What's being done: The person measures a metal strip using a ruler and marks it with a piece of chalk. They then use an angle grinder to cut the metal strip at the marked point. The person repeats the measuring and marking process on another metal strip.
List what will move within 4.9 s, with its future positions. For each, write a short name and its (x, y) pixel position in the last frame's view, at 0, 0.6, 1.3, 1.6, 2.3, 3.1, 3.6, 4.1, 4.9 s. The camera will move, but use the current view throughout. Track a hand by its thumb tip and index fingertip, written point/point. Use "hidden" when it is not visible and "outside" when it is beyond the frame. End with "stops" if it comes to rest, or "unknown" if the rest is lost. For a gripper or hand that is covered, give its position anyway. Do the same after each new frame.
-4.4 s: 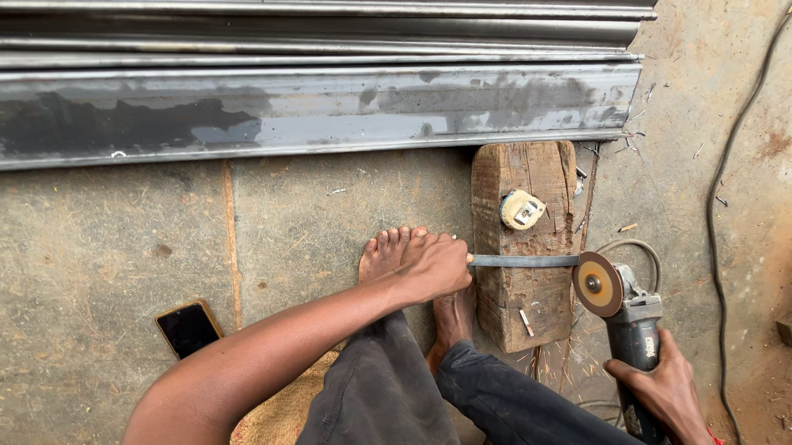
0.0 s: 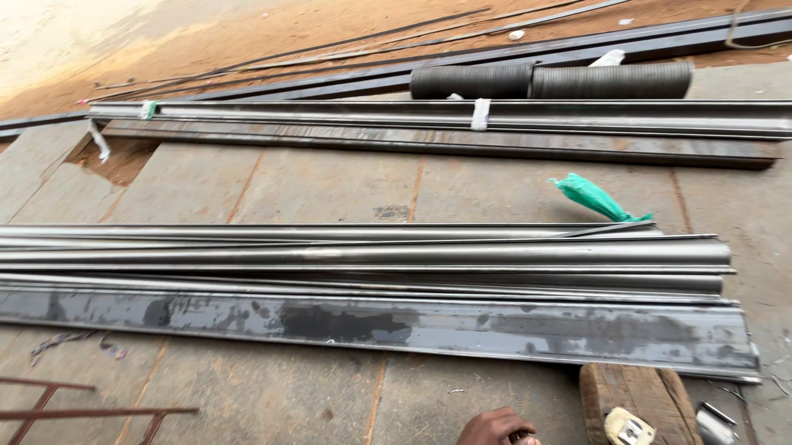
cream tape measure: (629, 428) (629, 428) (629, 428) (629, 428) (629, 428) outside outside outside outside
left hand: (532, 439)/(531, 430) outside outside outside outside outside/(664, 442) outside outside outside

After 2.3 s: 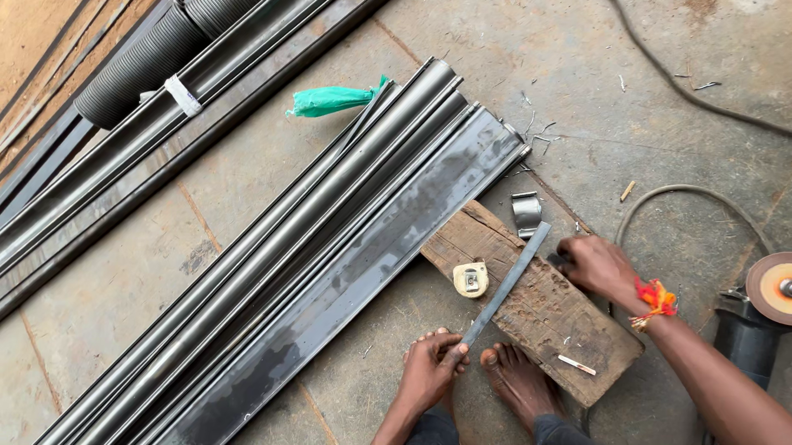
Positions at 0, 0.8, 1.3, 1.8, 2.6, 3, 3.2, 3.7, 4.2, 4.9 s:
long flat metal strip: (506, 288) (494, 298) stops
short flat metal piece: (558, 260) (570, 323) (565, 327) stops
cream tape measure: (470, 279) (479, 284) (538, 363) (510, 344) (508, 348) (511, 346) (513, 347) (512, 345) (506, 349) (500, 357)
left hand: (463, 347)/(461, 338) (491, 303)/(473, 263) (539, 380)/(539, 333) (515, 339)/(513, 338) (516, 358)/(500, 345) (517, 359)/(500, 344) (515, 362)/(501, 346) (510, 358)/(501, 348) (511, 362)/(497, 343) (512, 354)/(499, 345)
right hand: (569, 265)/(562, 256) (584, 336)/(584, 320) (566, 360)/(556, 330) (610, 307)/(615, 290) (581, 306)/(583, 297) (582, 306)/(583, 300) (583, 306)/(584, 300) (584, 306)/(585, 301) (598, 315)/(599, 301) (596, 317)/(599, 310)

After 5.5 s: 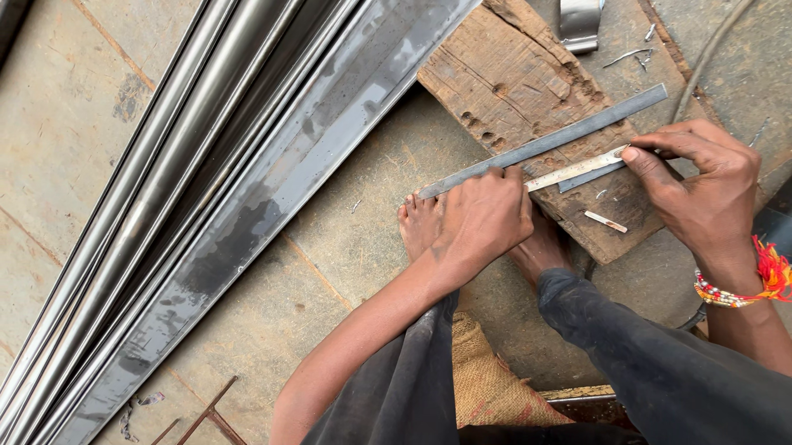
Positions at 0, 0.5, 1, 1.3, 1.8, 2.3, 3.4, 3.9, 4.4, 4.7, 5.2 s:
long flat metal strip: (544, 143) (544, 143) (544, 143) (544, 143) (544, 143) (544, 143) (520, 139) (530, 145) (541, 136) stops
short flat metal piece: (592, 176) (592, 176) (592, 176) (592, 176) (592, 176) (592, 176) (592, 176) (574, 179) (621, 118) (613, 41) (613, 41)
cream tape measure: (506, 198) (494, 160) (479, 116) (479, 116) (479, 116) (479, 116) (479, 116) (479, 116) (479, 116) (483, 101) (515, 191)
white chalk stick: (605, 221) (605, 221) (605, 221) (607, 220) hidden hidden (614, 209) (562, 194) (620, 130) (712, 116) (564, 187)
left hand: (520, 201)/(506, 182) (521, 129)/(491, 107) (436, 127)/(417, 100) (379, 193)/(375, 184) (406, 218)/(377, 187) (404, 216)/(377, 194) (419, 197)/(416, 160) (430, 198)/(422, 174) (448, 155)/(433, 127) (499, 139)/(501, 85) (526, 192)/(533, 130)
right hand: (630, 157)/(638, 143) (503, 202)/(521, 187) (564, 228)/(582, 207) (597, 251)/(612, 221) (509, 226)/(528, 207) (514, 234)/(532, 218) (626, 217)/(634, 216) (594, 201)/(578, 186) (633, 137)/(631, 129) (701, 126)/(711, 114) (537, 185)/(536, 173)

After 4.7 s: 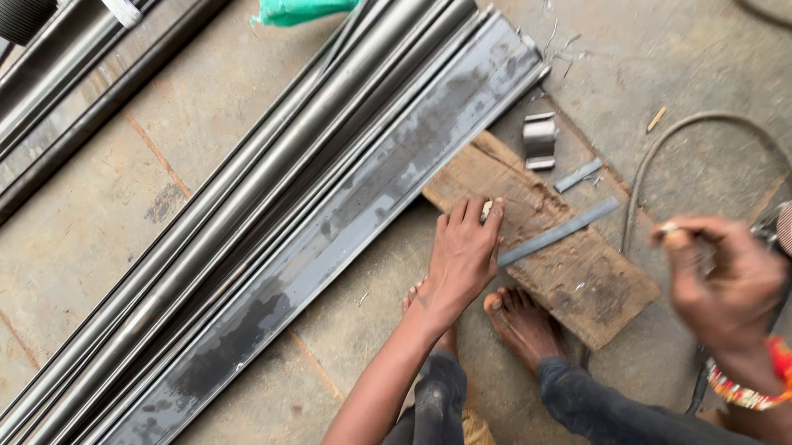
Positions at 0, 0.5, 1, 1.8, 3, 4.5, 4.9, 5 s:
cream tape measure: (485, 213) (517, 288) (442, 271) (435, 271) (431, 291) (441, 293) stops
white chalk stick: (671, 229) (556, 282) (678, 199) (630, 205) (666, 202) (580, 233) stops
left hand: (501, 243)/(500, 201) (530, 289)/(529, 236) (458, 266)/(451, 255) (448, 266)/(439, 263) (444, 285)/(437, 279) (452, 284)/(443, 278) stops
right hand: (664, 234)/(669, 226) (536, 283)/(533, 272) (654, 196)/(651, 189) (608, 202)/(614, 193) (661, 213)/(659, 207) (576, 231)/(579, 226) stops

